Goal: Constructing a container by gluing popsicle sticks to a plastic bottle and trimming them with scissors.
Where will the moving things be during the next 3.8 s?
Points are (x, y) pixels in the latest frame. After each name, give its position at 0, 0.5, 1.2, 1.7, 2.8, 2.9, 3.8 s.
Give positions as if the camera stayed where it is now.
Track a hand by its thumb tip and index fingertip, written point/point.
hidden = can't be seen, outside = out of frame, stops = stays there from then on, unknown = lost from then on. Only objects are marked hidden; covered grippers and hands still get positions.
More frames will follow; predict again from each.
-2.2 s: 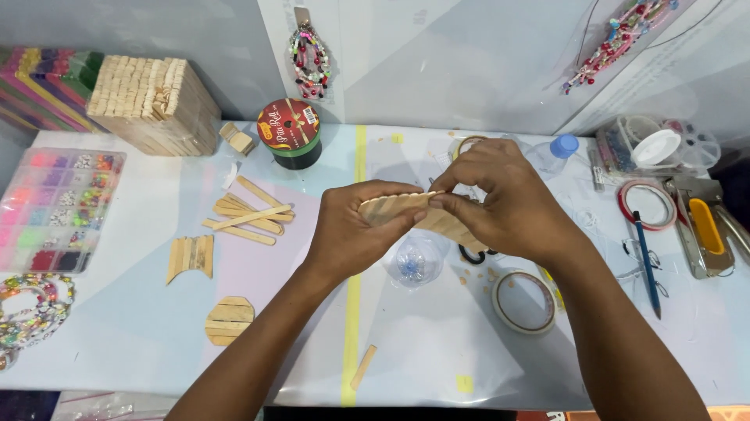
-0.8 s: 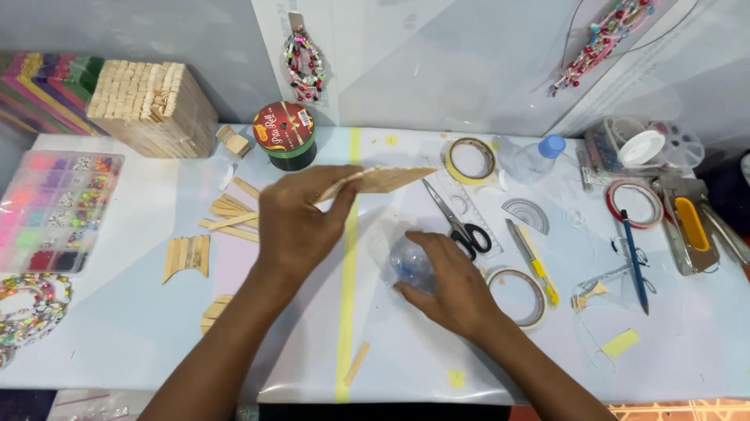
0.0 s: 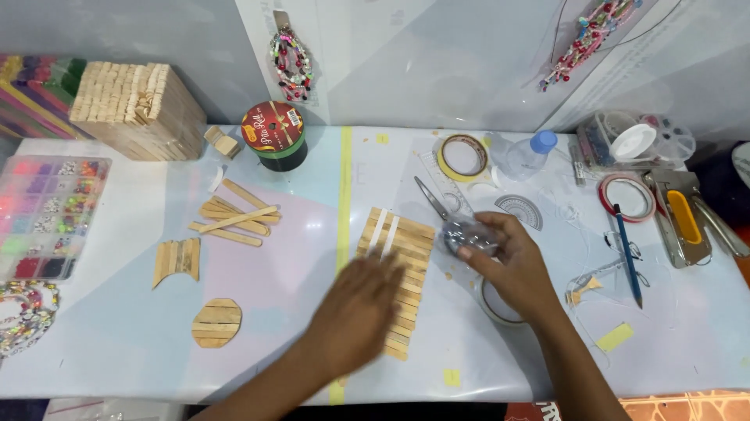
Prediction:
rectangular popsicle stick mat: (396, 281) (392, 276) (375, 258) (375, 258) (375, 258) (375, 258) (395, 262)
cut clear plastic bottle: (469, 236) (426, 202) (410, 204) (345, 204) (340, 190) (343, 188) (329, 193)
left hand: (394, 304)/(404, 265) (395, 282)/(387, 246) (362, 235)/(371, 174) (356, 232)/(342, 179) (347, 207)/(321, 161) (350, 213)/(325, 161) (336, 207)/(315, 162)
right hand: (461, 251)/(475, 221) (426, 208)/(426, 180) (405, 223)/(408, 182) (420, 275)/(416, 236) (435, 302)/(428, 293) (432, 288)/(426, 273) (407, 218)/(390, 200)

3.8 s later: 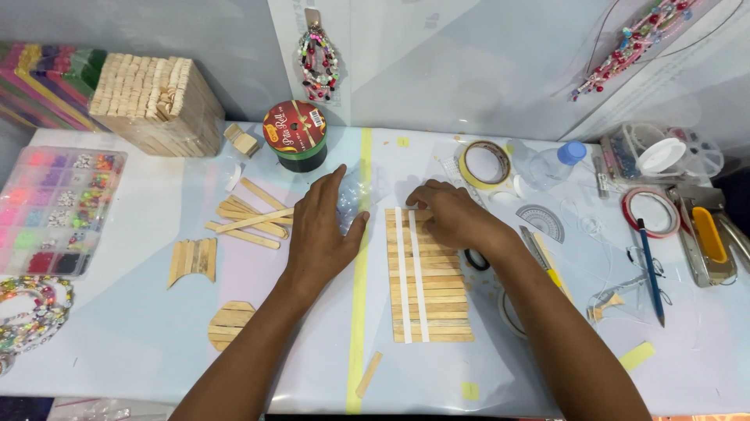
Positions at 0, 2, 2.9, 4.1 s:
rectangular popsicle stick mat: (428, 276) (422, 280) (427, 274) (404, 287)
left hand: (361, 213)/(341, 166) (365, 209)/(335, 174) (362, 218)/(334, 169) (397, 271)/(392, 262)
right hand: (430, 226)/(413, 206) outside/(426, 415) (436, 246)/(427, 209) (479, 229)/(469, 206)

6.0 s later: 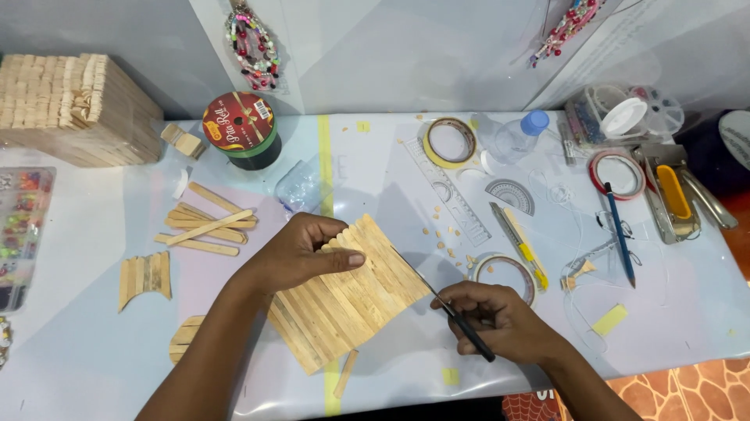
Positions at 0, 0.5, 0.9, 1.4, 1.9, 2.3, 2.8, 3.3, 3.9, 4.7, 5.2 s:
rectangular popsicle stick mat: (347, 294) (351, 293) (349, 293) (339, 290) (320, 300) stops
black-handled scissors: (448, 308) (447, 306) (445, 305) (471, 253) (434, 282) (414, 270) (381, 172) (362, 160) (360, 167) stops
white tape roll: (502, 280) (502, 280) (502, 280) (502, 280) (502, 280) (502, 280) (502, 280) (502, 280) (509, 278) (467, 121) (464, 118)
left hand: (364, 259)/(344, 271) (365, 257)/(363, 263) (364, 258)/(362, 264) (359, 247)/(360, 208) (403, 280)/(395, 272) (376, 238)/(381, 243) (379, 268)/(371, 274) (350, 266)/(314, 272) (354, 261)/(321, 272) (356, 261)/(326, 273) (355, 260)/(330, 275)
right hand: (453, 349)/(435, 309) (450, 344)/(433, 302) (447, 338)/(432, 302) (486, 284)/(487, 254) (449, 307)/(447, 261) (426, 296)/(428, 248) (387, 194)/(392, 184) (379, 173)/(372, 165) (483, 319)/(501, 310) (454, 151)/(457, 149) (444, 185)/(465, 197)

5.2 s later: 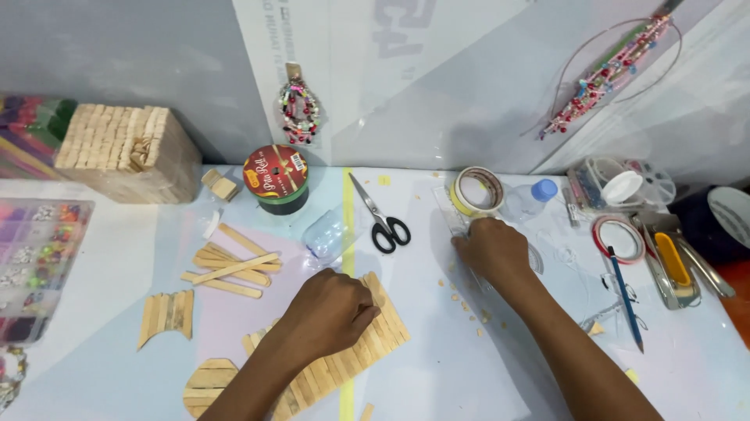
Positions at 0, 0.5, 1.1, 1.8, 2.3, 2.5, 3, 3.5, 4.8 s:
black-handled scissors: (380, 218) (380, 218) (380, 218) (365, 230) stops
clear plastic ruler: (459, 236) (448, 233) (400, 193) (421, 179) (411, 156) (425, 171) (413, 178) (436, 242) (432, 229)
left hand: (374, 309)/(350, 324) (384, 306)/(369, 313) (398, 280)/(385, 281) (380, 278)/(368, 278) (370, 276)/(362, 283) (371, 277)/(361, 285) (368, 276)/(361, 286) (372, 276)/(362, 277) (374, 282)/(364, 284)
right hand: (458, 240)/(478, 253) (444, 248)/(459, 242) (407, 198)/(404, 195) (433, 187)/(426, 179) (419, 163)/(410, 159) (424, 165)/(407, 165) (417, 182)/(408, 178) (446, 247)/(435, 244) (436, 230)/(428, 228)

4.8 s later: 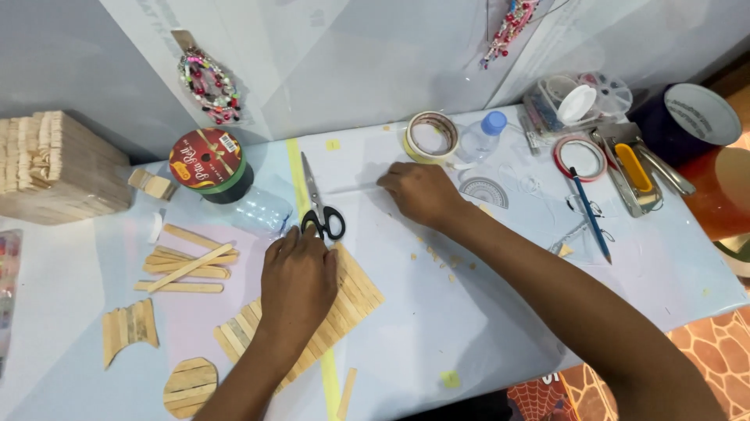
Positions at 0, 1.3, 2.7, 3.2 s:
clear plastic ruler: (381, 187) (461, 262) (482, 320) (533, 309)
right hand: (391, 187)/(382, 187) (463, 286)/(451, 280) (488, 348)/(485, 353) (541, 333)/(530, 336)

